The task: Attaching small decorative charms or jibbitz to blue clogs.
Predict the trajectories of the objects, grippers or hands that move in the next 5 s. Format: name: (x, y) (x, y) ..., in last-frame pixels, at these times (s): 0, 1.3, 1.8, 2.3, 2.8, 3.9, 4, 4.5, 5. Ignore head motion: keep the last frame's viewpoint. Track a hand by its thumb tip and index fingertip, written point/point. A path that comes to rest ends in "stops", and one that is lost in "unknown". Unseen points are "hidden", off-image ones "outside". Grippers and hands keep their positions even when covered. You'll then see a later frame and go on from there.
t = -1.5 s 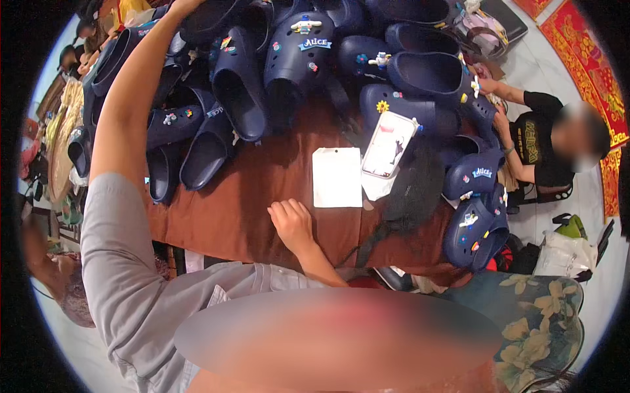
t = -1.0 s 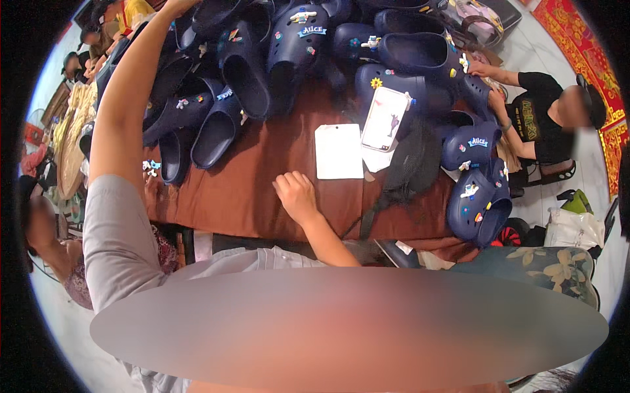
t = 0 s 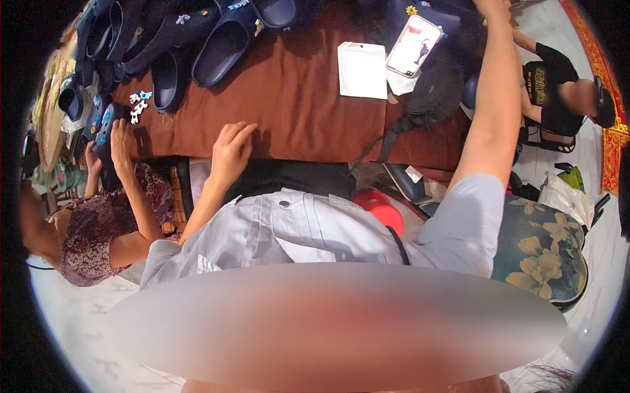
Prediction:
navy blue clog: hidden (505, 44) (511, 50) (373, 97) (292, 101) (298, 84) (297, 85) (302, 90) (304, 81)
navy blue clog: hidden (490, 14) (496, 14) (303, 94) (242, 112) (229, 106) (229, 106) (219, 122) (219, 122)
white cartoon dog charm: hidden hidden hidden hidden (267, 67) hidden hidden (312, 40) (307, 45)
blue ALICE banner charm: hidden hidden hidden hidden (215, 83) (201, 74) (203, 74) (201, 88) (201, 88)
left hand: (247, 140)/(253, 125) (250, 150)/(256, 135) (249, 156)/(253, 144) (233, 146)/(226, 123) (240, 122)/(212, 91) (221, 112)/(202, 83) (219, 113)/(200, 86) (247, 123)/(251, 108) (308, 102)/(311, 75)
right hand: outside (518, 19)/(522, 18) (528, 24)/(529, 19) (355, 39)/(363, 39) (275, 98)/(250, 96) (318, 82)/(319, 59) (313, 84)/(319, 64) (315, 66)/(327, 60) (323, 59)/(332, 58)

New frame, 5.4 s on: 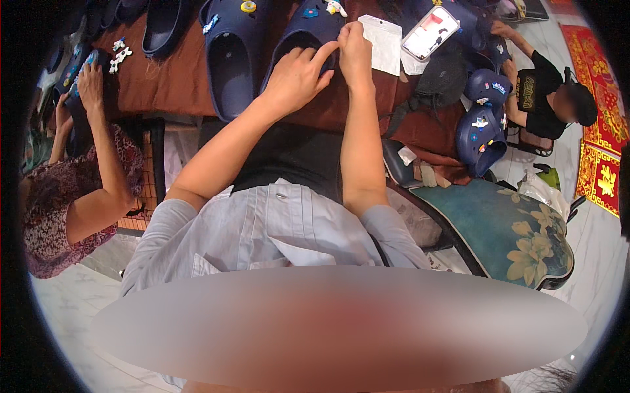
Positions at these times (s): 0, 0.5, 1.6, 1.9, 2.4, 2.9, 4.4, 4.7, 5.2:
navy blue clog: (307, 44) (304, 45) (296, 52) (292, 54) (292, 54) (295, 54) (297, 57) (275, 81) (275, 81)
small round yellow charm: hidden hidden hidden (341, 45) (360, 49) (378, 54) hidden hidden hidden
white cartoon dog charm: (336, 7) (336, 7) (315, 11) (309, 10) (313, 12) (319, 21) hidden hidden hidden
small blue charm: (310, 12) (310, 12) (292, 26) (286, 25) (291, 25) (295, 27) hidden (387, 48) (380, 58)
left hand: (328, 73)/(336, 44) (331, 73)/(336, 44) (331, 83)/(334, 56) (331, 81)/(331, 55) (333, 83)/(333, 58) (333, 88)/(337, 65) (336, 91)/(343, 66) (321, 85)/(324, 56) (259, 44)/(251, 35)
right hand: (342, 30)/(348, 30) (345, 30)/(346, 33) (333, 35)/(335, 38) (347, 36)/(347, 39) (358, 29)/(375, 29) (317, 27)/(322, 19) (362, 35)/(370, 32) (387, 53)/(392, 48) outside

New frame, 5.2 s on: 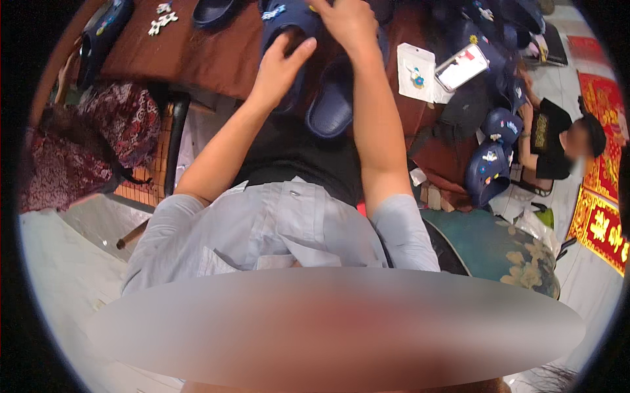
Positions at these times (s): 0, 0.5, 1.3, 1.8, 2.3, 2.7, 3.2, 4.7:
navy blue clog: (285, 39) (283, 43) (287, 47) (291, 58) (280, 61) (277, 61) (276, 62) (278, 51)
blue ALICE banner charm: (274, 12) (268, 10) (293, 15) (306, 28) (298, 34) (292, 32) (293, 27) (374, 30)
round yellow charm: (314, 7) hidden hidden (414, 77) stops
white cartoon dog charm: hidden hidden hidden (357, 11) (344, 15) hidden hidden hidden
left hand: (312, 44)/(302, 33) (292, 11)/(304, 7) (335, 50)/(332, 45) (340, 69)/(332, 67) (326, 72)/(321, 74) (321, 69)/(316, 76) (331, 71)/(318, 77) (319, 55)/(318, 51)
right hand: outside outside (420, 67)/(434, 71) outside/(377, 5) (336, 10)/(355, 13) (327, 5)/(348, 8) (303, 6)/(318, 4) (371, 39)/(373, 26)

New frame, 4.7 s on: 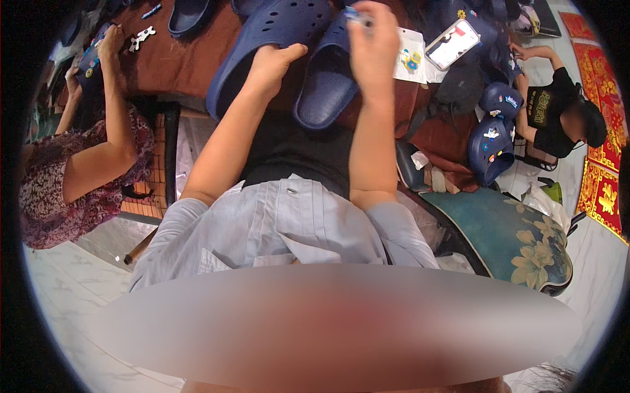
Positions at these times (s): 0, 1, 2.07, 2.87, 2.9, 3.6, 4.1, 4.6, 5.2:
navy blue clog: (330, 73) (330, 73) (330, 73) (342, 65) (345, 66) (348, 67) (344, 69) (340, 68) (339, 68)
navy blue clog: (263, 47) (265, 40) (235, 36) (241, 46) stops
blue ALICE banner charm: (356, 15) (402, 64) stops
white cartoon dog charm: hidden (418, 71) (390, 70) (358, 20) (359, 20) (365, 24) stops
left hand: (305, 47)/(304, 43) (276, 33)/(277, 34) (258, 22)/(247, 11) (359, 49)/(362, 49) (359, 47)/(362, 48) (362, 51)/(363, 47) (359, 53)/(359, 47) (359, 55)/(354, 51) (364, 55)/(358, 52)
right hand: (356, 25)/(357, 11) (412, 70)/(421, 67) (392, 68)/(401, 65) (367, 22)/(371, 22) (365, 21)/(369, 22) (373, 25)/(373, 20) (371, 30)/(374, 22) stops

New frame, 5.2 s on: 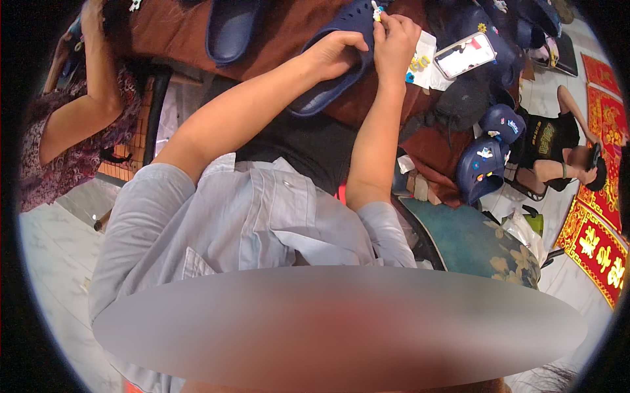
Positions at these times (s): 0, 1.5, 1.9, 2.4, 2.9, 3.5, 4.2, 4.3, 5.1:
blue ALICE banner charm: (406, 64) (406, 64) (406, 64) (406, 64) (410, 56) (377, 38) (375, 35) (374, 34) (379, 44)
right hand: (379, 23)/(384, 15) (403, 58)/(408, 47) (432, 87)/(437, 81) (425, 70)/(431, 65) (405, 67)/(414, 66) (381, 49)/(385, 48) (378, 65)/(379, 48) (378, 64)/(378, 47) (412, 84)/(422, 79)

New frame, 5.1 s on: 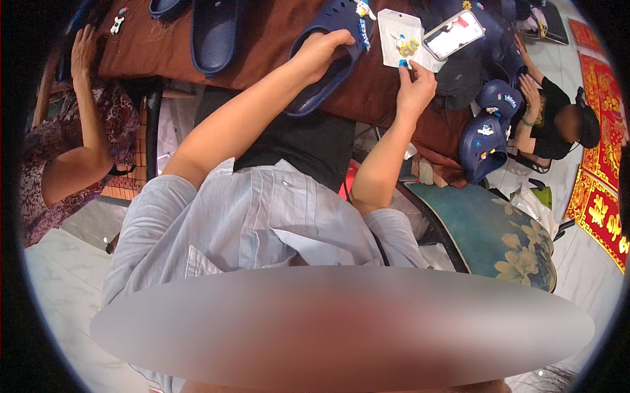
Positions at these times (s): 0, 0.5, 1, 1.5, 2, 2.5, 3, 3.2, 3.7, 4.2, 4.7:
navy blue clog: (331, 54) (329, 56) (331, 54) (324, 42) stops
small blue charm: (404, 64) (382, 57) (359, 47) (355, 46) (350, 45) (358, 47) (351, 47) (350, 46) (347, 45) (352, 45) (357, 48)
left hand: (354, 39)/(356, 41) (351, 40)/(350, 40) (355, 38)/(355, 46) (352, 54)/(336, 69) (350, 52)/(337, 65) (352, 54)/(339, 68) (347, 53)/(332, 68) (347, 54)/(334, 67) (348, 53)/(334, 65) (351, 50)/(335, 60) (355, 54)/(335, 63)
right hand: (404, 70)/(413, 64) (387, 57)/(390, 53) (365, 52)/(369, 50) (361, 73)/(360, 49) (356, 62)/(357, 45) (362, 67)/(364, 50) (359, 66)/(357, 49) (357, 63)/(354, 51) (351, 58)/(351, 56) (357, 60)/(357, 53) (369, 61)/(366, 49)

